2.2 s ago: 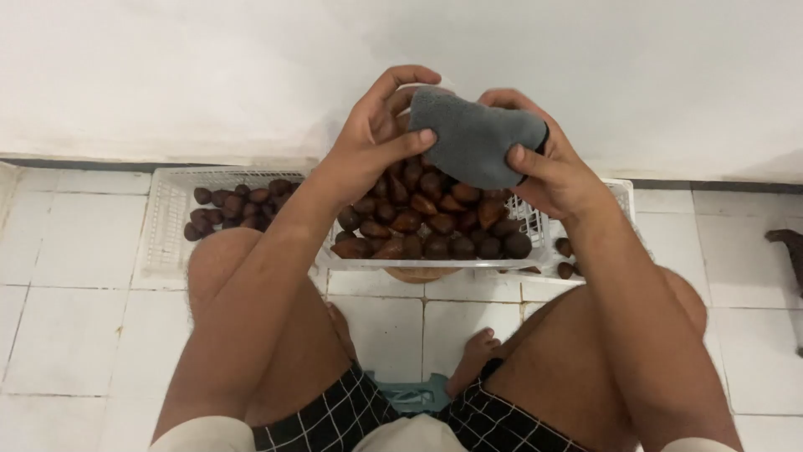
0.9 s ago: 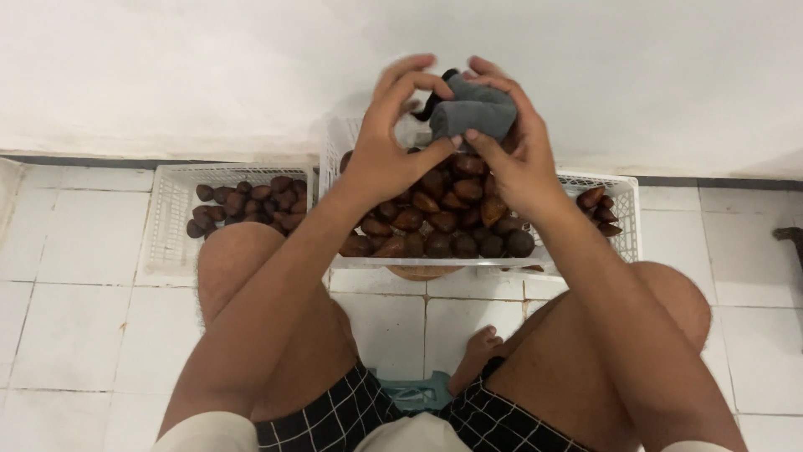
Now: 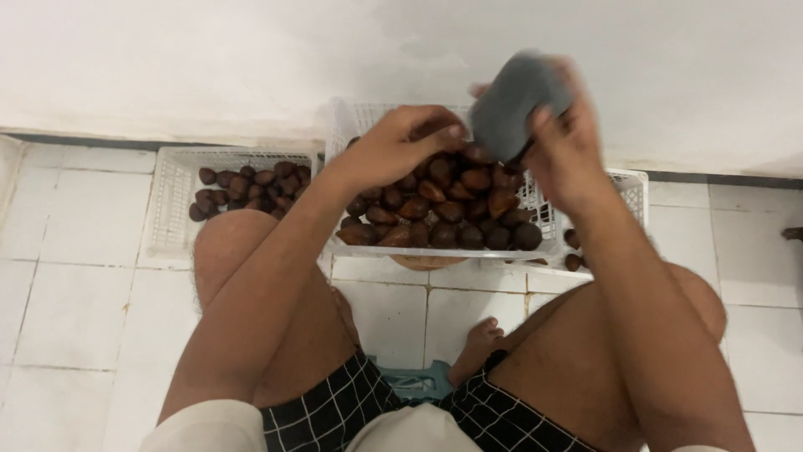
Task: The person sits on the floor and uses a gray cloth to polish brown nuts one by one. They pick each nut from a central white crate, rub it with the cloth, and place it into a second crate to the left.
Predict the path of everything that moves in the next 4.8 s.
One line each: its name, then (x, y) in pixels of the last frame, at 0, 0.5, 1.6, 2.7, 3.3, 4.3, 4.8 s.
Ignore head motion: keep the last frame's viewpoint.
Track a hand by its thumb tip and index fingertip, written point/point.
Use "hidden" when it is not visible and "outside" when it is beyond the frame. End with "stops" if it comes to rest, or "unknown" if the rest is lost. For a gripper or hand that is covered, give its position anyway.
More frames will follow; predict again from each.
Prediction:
gray cloth: (514, 105) (532, 111) (522, 111) (494, 156) (533, 110) (515, 117) (515, 130)
left hand: (462, 134)/(472, 140) (361, 164)/(366, 163) (457, 162)/(460, 117) (474, 169)/(488, 112) (448, 138)/(450, 88) (457, 151)/(465, 104) (461, 176)/(439, 103)
right hand: (540, 115)/(530, 58) (540, 113)/(545, 63) (508, 100)/(503, 90) (462, 160)/(464, 158) (517, 97)/(518, 82) (499, 105)/(496, 89) (497, 138)/(495, 108)

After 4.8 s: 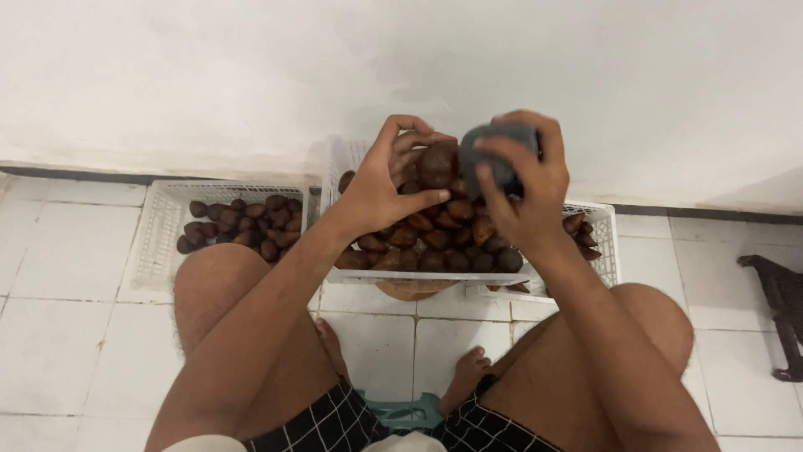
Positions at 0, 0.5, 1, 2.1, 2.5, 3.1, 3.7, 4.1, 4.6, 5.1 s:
gray cloth: (496, 158) (484, 166) (499, 148) (524, 143) (500, 165) (533, 135) (485, 186) (472, 195) (483, 162) (469, 178)
brown teardrop-shaped nut (salak fruit): (438, 164) (446, 162) (445, 142) (446, 150) (451, 150) (449, 157) (440, 168) (437, 160) (430, 174) (423, 173)
left hand: (450, 198)/(430, 136) (465, 192)/(454, 126) (441, 154)/(436, 120) (437, 152)/(448, 127) (425, 145)/(451, 142) (441, 158)/(451, 139) (455, 203)/(445, 142) (457, 192)/(455, 129) (447, 199)/(450, 144) (438, 196)/(441, 135)
right hand: (480, 164)/(478, 140) (471, 143)/(456, 132) (491, 140)/(513, 110) (503, 141)/(535, 110) (491, 144)/(495, 187) (529, 122)/(549, 94) (455, 201)/(494, 154) (458, 229)/(459, 168) (467, 160)/(473, 130) (449, 180)/(458, 139)

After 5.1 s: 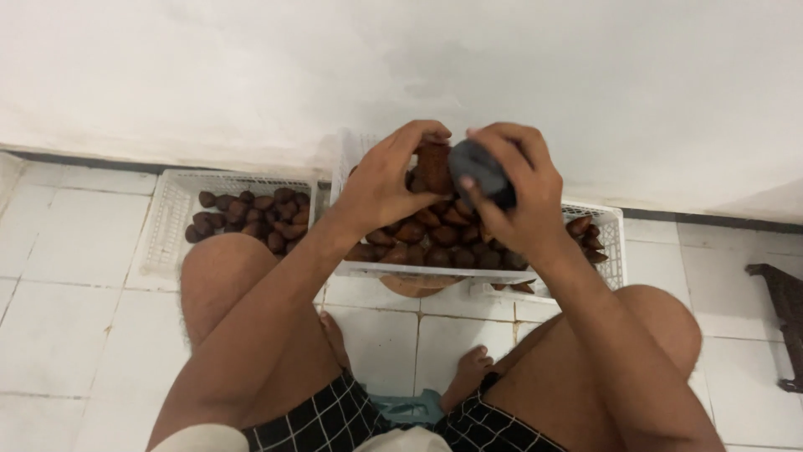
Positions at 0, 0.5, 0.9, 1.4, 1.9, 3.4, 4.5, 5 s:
gray cloth: (481, 173) (495, 169) (495, 152) (483, 151) (514, 138) (478, 158) (496, 157) (486, 204)
brown teardrop-shaped nut (salak fruit): (434, 168) (443, 152) (439, 144) (447, 167) (451, 151) (438, 170) (446, 176) (428, 180)
left hand: (449, 192)/(454, 130) (437, 145)/(466, 127) (419, 134)/(447, 125) (453, 181)/(450, 136) (449, 169)/(452, 123) (424, 158)/(445, 151) (466, 205)/(445, 148) (453, 203)/(445, 157)
right hand: (460, 175)/(471, 134) (471, 171)/(484, 139) (455, 168)/(484, 115) (462, 177)/(456, 142) (513, 120)/(510, 101) (461, 154)/(480, 127) (486, 159)/(498, 127) (455, 222)/(479, 175)

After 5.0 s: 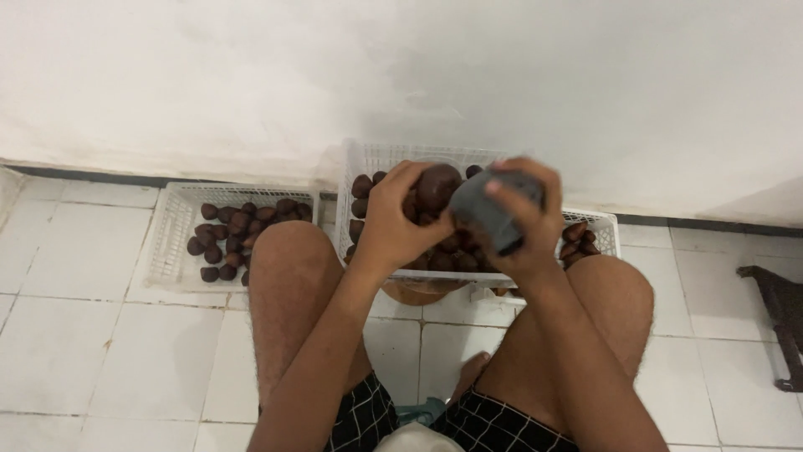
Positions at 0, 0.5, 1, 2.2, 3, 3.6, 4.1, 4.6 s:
gray cloth: (493, 208) (483, 180) (501, 178) (512, 172) (517, 177) (523, 171) (518, 174) (485, 215)
brown teardrop-shaped nut (salak fruit): (437, 187) (437, 194) (444, 182) (457, 191) (455, 188) (456, 185) (457, 186) (453, 177)
left hand: (460, 208)/(452, 165) (455, 218)/(434, 173) (457, 218)/(429, 148) (465, 219)/(458, 164) (460, 215)/(453, 160) (461, 199)/(454, 156) (461, 212)/(448, 157) (435, 180)/(448, 154)
right hand: (463, 226)/(485, 181) (462, 181)/(481, 151) (452, 187)/(491, 154) (502, 157)/(519, 144) (507, 163)/(524, 142) (520, 157)/(532, 133) (512, 159)/(525, 136) (482, 179)/(504, 147)

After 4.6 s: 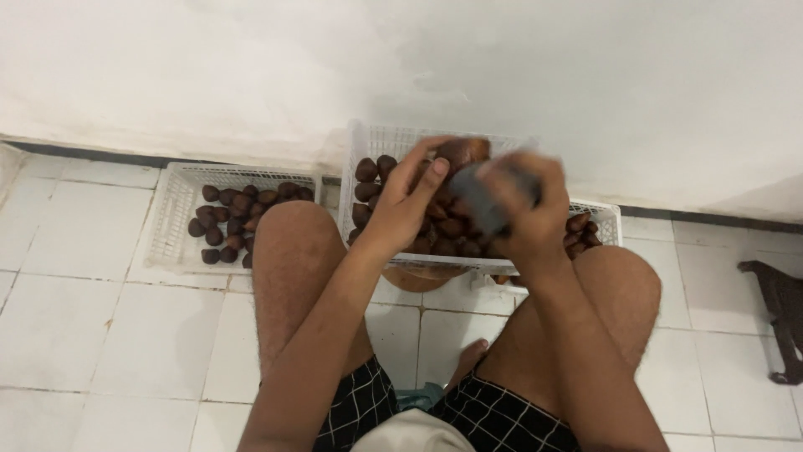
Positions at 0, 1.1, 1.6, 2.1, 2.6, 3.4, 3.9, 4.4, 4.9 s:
gray cloth: (492, 196) (534, 157) (526, 166) (558, 153) (504, 170) (506, 190) (485, 193) (459, 229) (502, 185)
brown teardrop-shaped nut (salak fruit): (460, 157) (459, 170) (461, 159) (475, 172) (452, 160) (462, 187) (436, 192) (420, 192) (455, 216)
left hand: (443, 158)/(456, 134) (455, 173)/(458, 147) (466, 182)/(456, 135) (474, 197)/(468, 151) (458, 170)/(435, 117) (475, 202)/(480, 152) (459, 221)/(437, 159) (406, 167)/(444, 159) (445, 185)/(480, 186)
right hand: (490, 159)/(514, 126) (523, 151)/(546, 124) (519, 151)/(534, 124) (553, 140)/(568, 111) (496, 154)/(510, 127) (485, 186)/(504, 146) (459, 194)/(479, 175) (435, 232)/(446, 199) (491, 171)/(506, 149)

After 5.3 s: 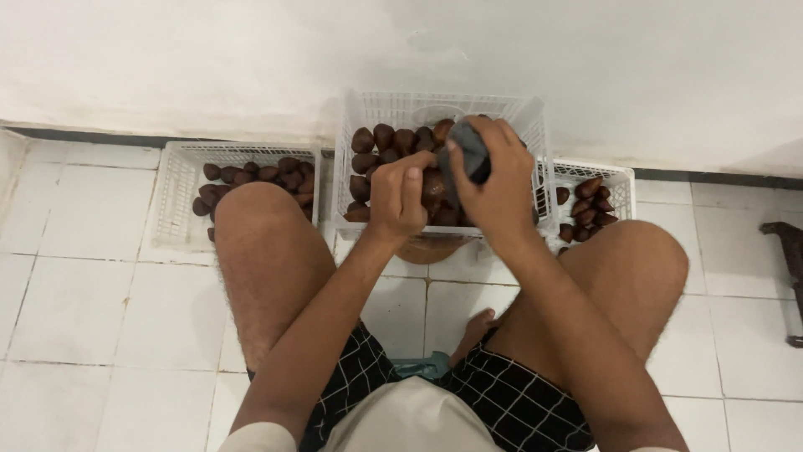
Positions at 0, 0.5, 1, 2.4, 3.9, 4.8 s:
gray cloth: (464, 156) (488, 145) (460, 169) (478, 157) (498, 140) (466, 178)
brown teardrop-shaped nut (salak fruit): (430, 187) (429, 172) (421, 174) (424, 182) (438, 171) (426, 178)
left hand: (414, 166)/(441, 173) (401, 138)/(444, 148) (393, 132)/(445, 143) (395, 135)/(442, 162) (415, 169)/(443, 141) (406, 143)/(449, 168)
right hand: (453, 141)/(461, 120) (478, 127)/(490, 105) (435, 163)/(447, 127) (450, 156)/(464, 121) (488, 124)/(498, 96) (433, 178)/(445, 145)

